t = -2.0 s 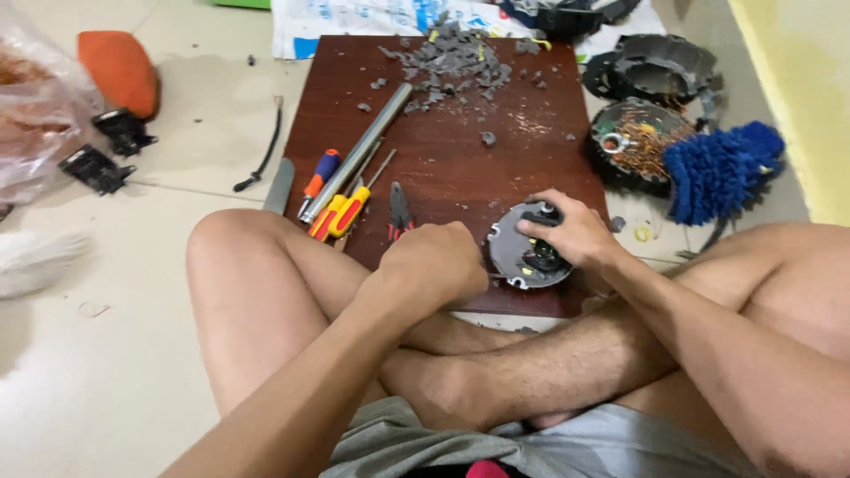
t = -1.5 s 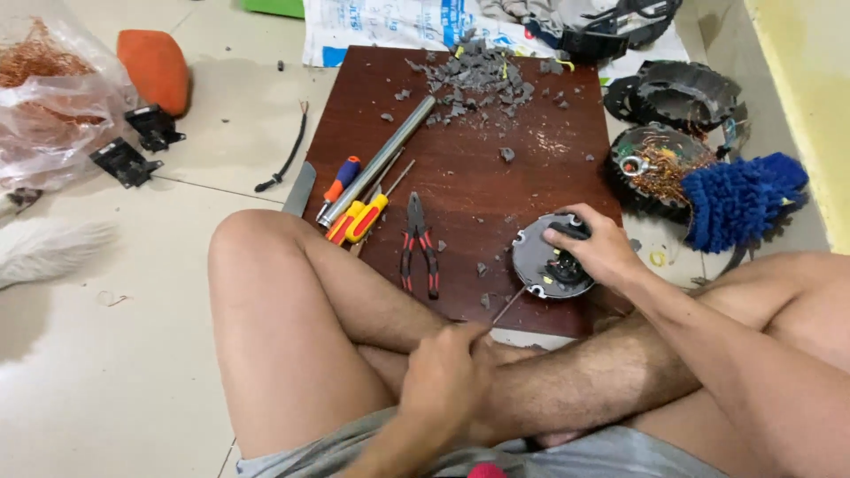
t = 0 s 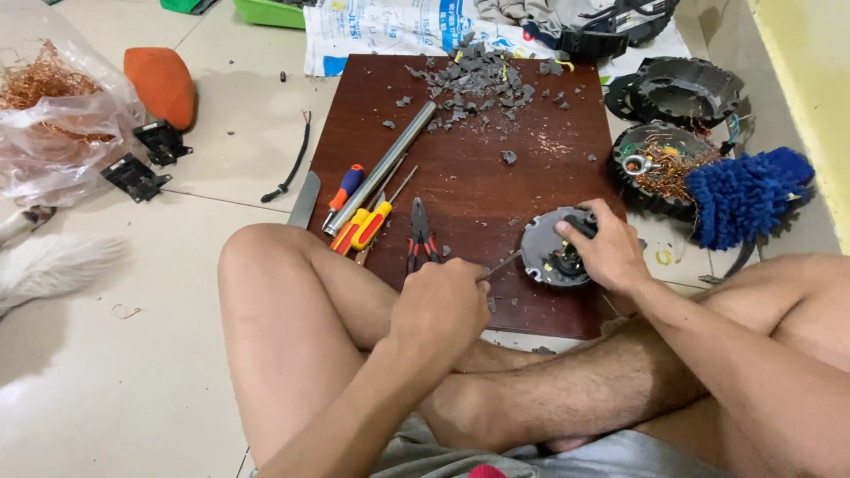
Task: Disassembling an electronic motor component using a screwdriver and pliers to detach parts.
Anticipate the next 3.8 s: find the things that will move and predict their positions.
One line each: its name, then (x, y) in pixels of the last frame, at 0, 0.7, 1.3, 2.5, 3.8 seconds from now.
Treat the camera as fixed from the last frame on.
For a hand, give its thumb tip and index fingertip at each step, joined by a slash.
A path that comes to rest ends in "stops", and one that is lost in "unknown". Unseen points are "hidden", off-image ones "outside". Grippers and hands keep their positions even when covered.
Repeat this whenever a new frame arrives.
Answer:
left hand: (478, 288)/(481, 295) (508, 240)/(501, 247) (480, 289)/(489, 284) (487, 270)/(490, 264) (492, 287)/(496, 274)
right hand: (556, 227)/(571, 211) (547, 232)/(559, 213) (558, 220)/(572, 210) (563, 222)/(572, 209) (548, 238)/(535, 219)

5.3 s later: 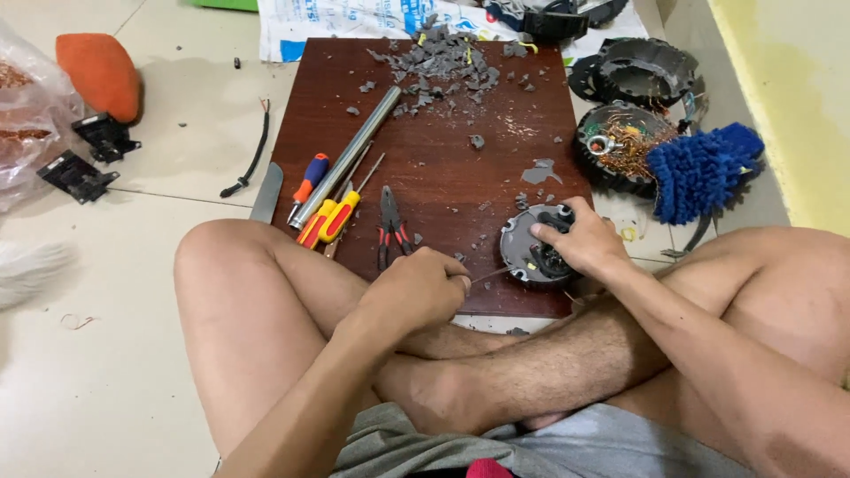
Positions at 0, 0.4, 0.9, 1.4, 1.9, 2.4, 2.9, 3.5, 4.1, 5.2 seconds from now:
round motor housing with black cable: (539, 246) (549, 240) (548, 238) (543, 238) (548, 246) (548, 243) (552, 243) (554, 238) (546, 234) (552, 242)
dark-handled screwdriver: (477, 279) (490, 292) (492, 283) (501, 258) (480, 287) (495, 283) (495, 276) (501, 268) hidden (487, 279)
left hand: (456, 282)/(469, 283) (475, 309)/(480, 300) (482, 298)/(490, 290) (497, 270)/(501, 266) (467, 300)/(470, 292) (506, 330)/(482, 312) (488, 303)/(494, 287) (492, 288)/(497, 279) (532, 281)/(528, 283) (476, 311)/(481, 290)
right hand: (534, 229)/(558, 209) (542, 224)/(567, 211) (546, 220)/(569, 205) (550, 223)/(571, 211) (541, 233)/(556, 212) (547, 228)/(561, 217) (546, 227)/(561, 211) (545, 225)/(561, 212) (551, 224)/(567, 204) (528, 220)/(534, 215)

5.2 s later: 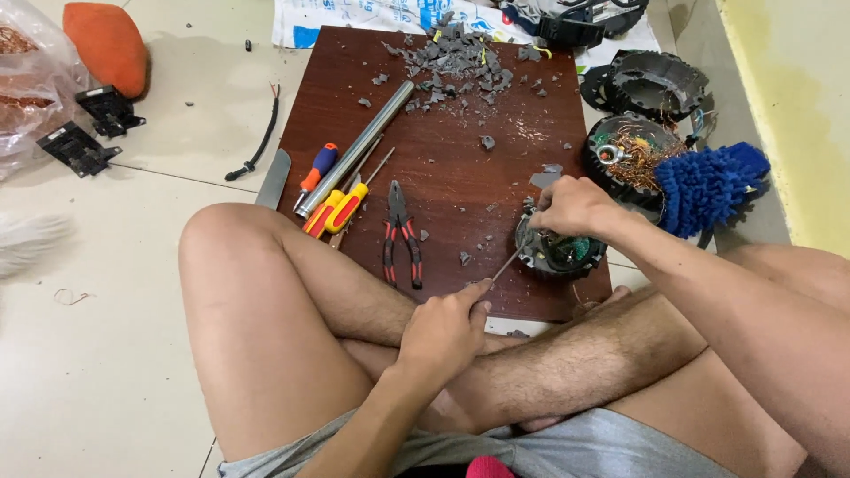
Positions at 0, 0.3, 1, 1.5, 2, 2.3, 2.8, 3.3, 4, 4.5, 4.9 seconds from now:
dark-handled screwdriver: (494, 279) (493, 282) (505, 280) (522, 282) (534, 275) (530, 273) (537, 268) (535, 271) (532, 274) (525, 278) (515, 279)
small flat gray fragment: (542, 206) (548, 141) (537, 131) stops
left hand: (482, 311)/(487, 289) (482, 315)/(487, 293) (494, 301)/(506, 284) (513, 311)/(517, 296) (522, 299)/(524, 284) (517, 295)/(524, 280) (539, 291)/(533, 296) (548, 286)/(539, 281) (523, 299)/(524, 286) (517, 297)/(522, 284) (505, 304)/(509, 289)
right hand: (535, 220)/(541, 216) (555, 154)/(551, 140) (563, 242)/(570, 201) (563, 251)/(573, 206) (560, 254)/(576, 215) (562, 255)/(574, 215) (557, 256)/(579, 218) (554, 255)/(574, 222) (567, 242)/(556, 215) (562, 237)/(554, 234) (547, 202)/(548, 198)

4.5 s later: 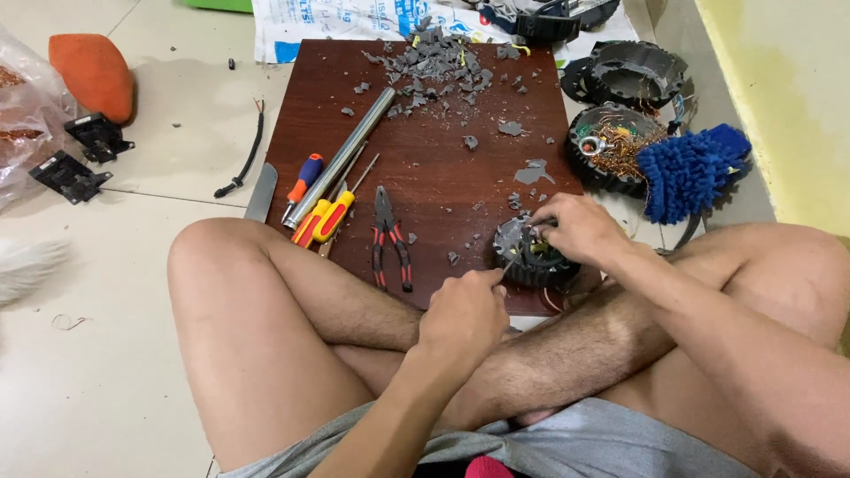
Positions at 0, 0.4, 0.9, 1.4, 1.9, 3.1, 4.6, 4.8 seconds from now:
round motor housing with black cable: (534, 252) (529, 249) (522, 259) (521, 262) (532, 244) (523, 271) stops
dark-handled screwdriver: (503, 272) (494, 274) (480, 274) (483, 271) hidden (469, 281) (443, 271) (429, 267)
left hand: (496, 291)/(502, 279) (484, 298)/(489, 284) (470, 290)/(480, 281) (470, 287)/(481, 286) (509, 265)/(501, 261) (455, 298)/(466, 287) (433, 285)/(433, 285) (417, 286)/(420, 284)
right hand: (542, 230)/(535, 228) (526, 197)/(528, 192) (525, 239)/(558, 227) (528, 227)/(528, 221) (542, 221)/(540, 213) (523, 240)/(517, 232) (505, 235)/(506, 221) (500, 234)/(502, 227)

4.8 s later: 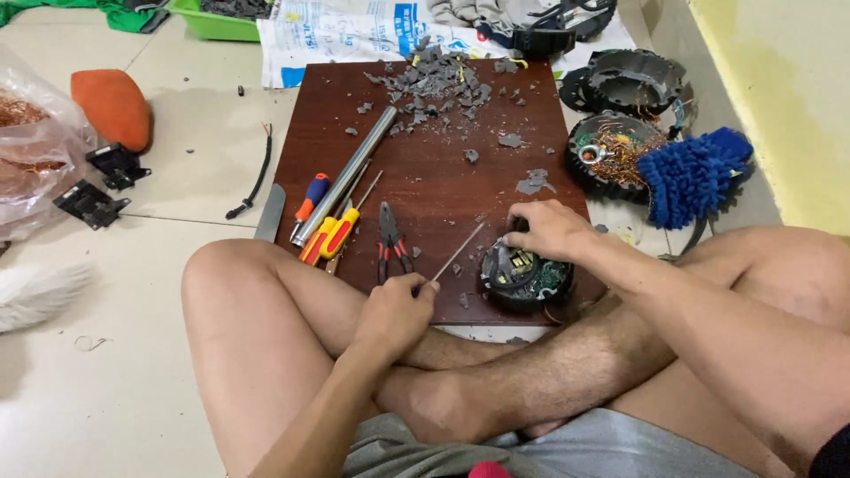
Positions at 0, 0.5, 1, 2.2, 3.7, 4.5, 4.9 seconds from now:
round motor housing with black cable: (526, 274) (525, 275) (527, 275) (528, 257) (529, 233) (539, 233) (539, 226)
dark-handled screwdriver: (438, 275) (434, 275) (430, 273) (463, 287) hidden (490, 289) (485, 289)
left hand: (427, 294)/(430, 292) (425, 292)/(427, 292) (424, 287)/(428, 291) (442, 304)/(459, 304) (527, 296)/(520, 294) (464, 319)/(483, 300) (463, 319)/(475, 295)
right hand: (508, 242)/(509, 235) (505, 244)/(504, 235) (497, 205)/(503, 190) (543, 201)/(553, 231) (545, 198)/(540, 200) (548, 187)/(547, 199) (552, 186)/(547, 197)

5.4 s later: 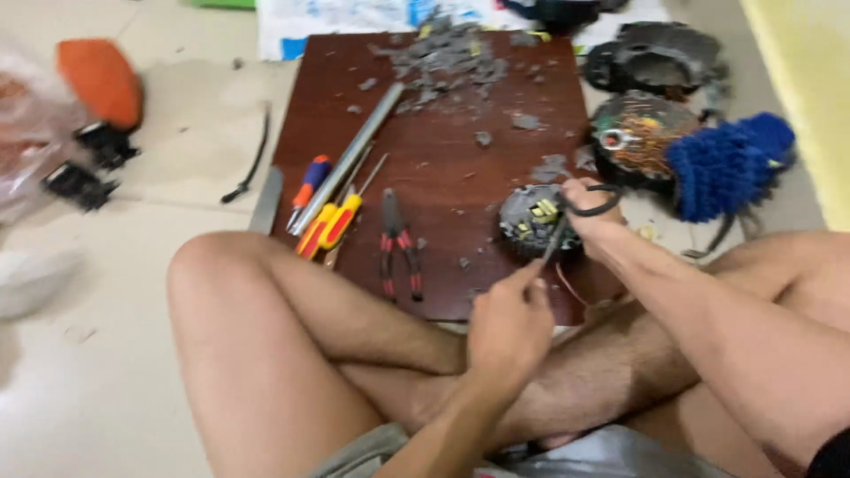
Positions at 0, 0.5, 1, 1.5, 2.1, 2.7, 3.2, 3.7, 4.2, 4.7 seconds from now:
round motor housing with black cable: (538, 223) (566, 238) (560, 236) (570, 242) (571, 244) (575, 244) (578, 241) (572, 242) (573, 237) (567, 229)
dark-handled screwdriver: (545, 259) (509, 271) (522, 268) (534, 265) hidden hidden hidden (508, 289) (510, 291) (534, 285)
left hand: (542, 284)/(550, 266) (486, 284)/(501, 289) (562, 290)/(556, 292) (513, 292)/(516, 289) (519, 271)/(515, 271) (524, 281)/(521, 281) (539, 270)/(538, 274) (485, 301)/(496, 300) (483, 315)/(498, 299) (519, 305)/(525, 291)
right hand: (578, 185)/(571, 190) (581, 195)/(578, 202) (580, 199)/(576, 209) (589, 199)/(588, 211) (594, 202)/(594, 216) (597, 203)/(598, 214) (592, 203)/(589, 210) (586, 193)/(588, 210) (584, 188)/(588, 207) (590, 196)/(582, 205)

